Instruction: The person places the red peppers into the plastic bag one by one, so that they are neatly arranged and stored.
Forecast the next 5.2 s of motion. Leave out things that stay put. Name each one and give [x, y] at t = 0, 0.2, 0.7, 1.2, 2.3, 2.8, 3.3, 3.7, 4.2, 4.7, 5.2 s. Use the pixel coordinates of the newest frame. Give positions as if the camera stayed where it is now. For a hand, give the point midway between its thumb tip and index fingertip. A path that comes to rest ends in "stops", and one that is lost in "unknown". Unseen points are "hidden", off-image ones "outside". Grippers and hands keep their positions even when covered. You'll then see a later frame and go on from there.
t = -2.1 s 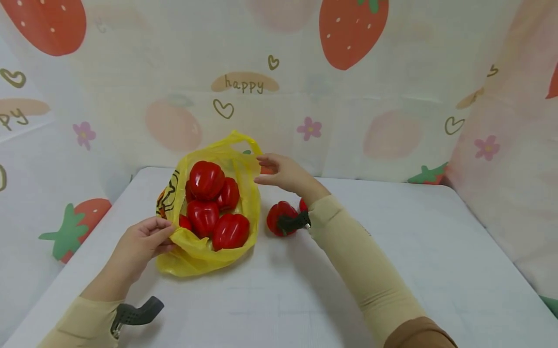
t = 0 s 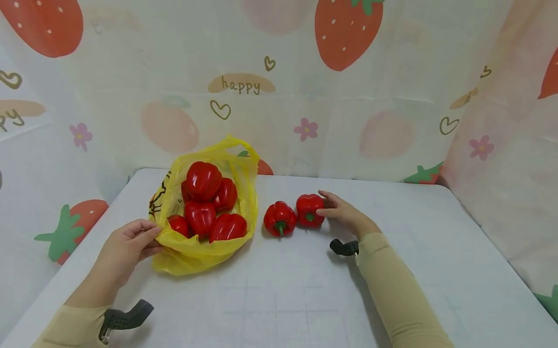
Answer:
red bell pepper: [310, 211] [310, 211] [310, 215] [310, 217] [315, 207] [290, 195] [240, 192] [203, 197] [183, 202] stops
right hand: [311, 200] [309, 200] [308, 202] [307, 207] [313, 202] [291, 191] [244, 187] [212, 193] [192, 196] stops

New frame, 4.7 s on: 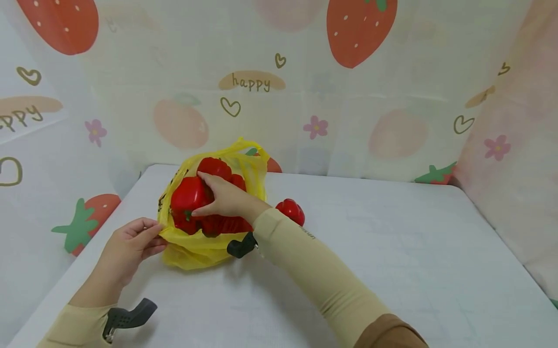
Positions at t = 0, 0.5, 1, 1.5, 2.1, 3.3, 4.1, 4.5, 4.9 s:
right hand: [198, 191] [202, 192] [215, 182] [248, 172] [282, 191] [291, 209] stops

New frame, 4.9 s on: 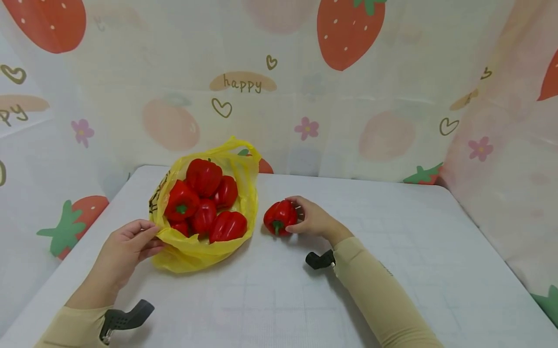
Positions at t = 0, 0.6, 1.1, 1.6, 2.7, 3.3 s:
red bell pepper: [280, 217] [276, 196] [249, 191] [223, 198] [210, 209] [197, 235]
right hand: [281, 211] [279, 192] [253, 189] [228, 195] [218, 202] [218, 204]

